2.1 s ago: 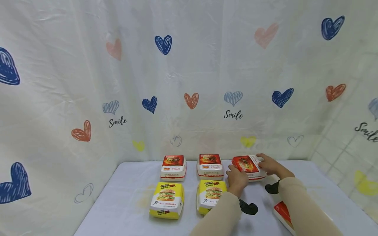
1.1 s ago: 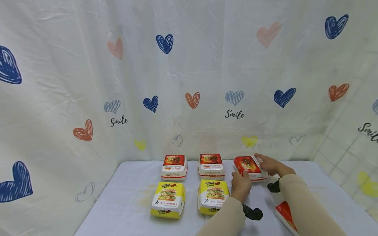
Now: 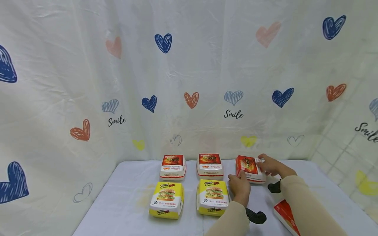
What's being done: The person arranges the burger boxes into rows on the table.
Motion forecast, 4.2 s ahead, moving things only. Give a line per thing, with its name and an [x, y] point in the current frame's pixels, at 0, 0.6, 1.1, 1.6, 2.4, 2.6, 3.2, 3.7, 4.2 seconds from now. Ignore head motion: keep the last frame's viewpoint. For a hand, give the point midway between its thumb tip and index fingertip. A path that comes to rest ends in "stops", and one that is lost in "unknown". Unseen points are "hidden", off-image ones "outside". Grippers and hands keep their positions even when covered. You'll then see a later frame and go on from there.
right hand: [264, 162] [264, 163] [264, 164] [266, 166] [262, 166] [262, 167] [264, 169] stops

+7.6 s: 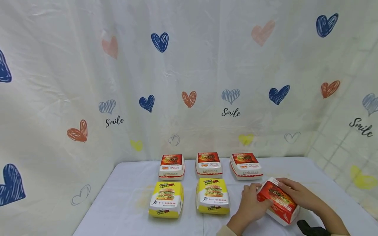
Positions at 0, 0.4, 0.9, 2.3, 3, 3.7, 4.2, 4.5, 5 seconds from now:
red and white burger box: [279, 201] [278, 200] [277, 199] [273, 197] [273, 197] [272, 196] [271, 196] stops
left hand: [274, 194] [273, 194] [273, 196] [263, 190] [270, 193] [271, 193] [270, 192] [268, 191] [264, 190]

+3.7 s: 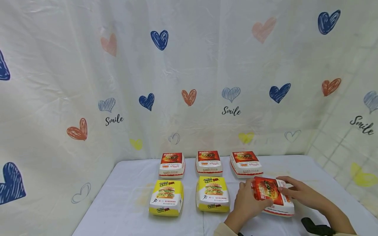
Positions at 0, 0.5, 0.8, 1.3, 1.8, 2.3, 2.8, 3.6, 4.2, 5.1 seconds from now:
red and white burger box: [272, 195] [271, 195] [269, 194] [268, 193] [268, 193] [268, 193] [268, 193] [267, 193] [264, 192] hidden
left hand: [271, 191] [270, 190] [268, 190] [264, 188] [261, 187] [260, 186] [259, 185] [257, 183] [256, 182] unknown

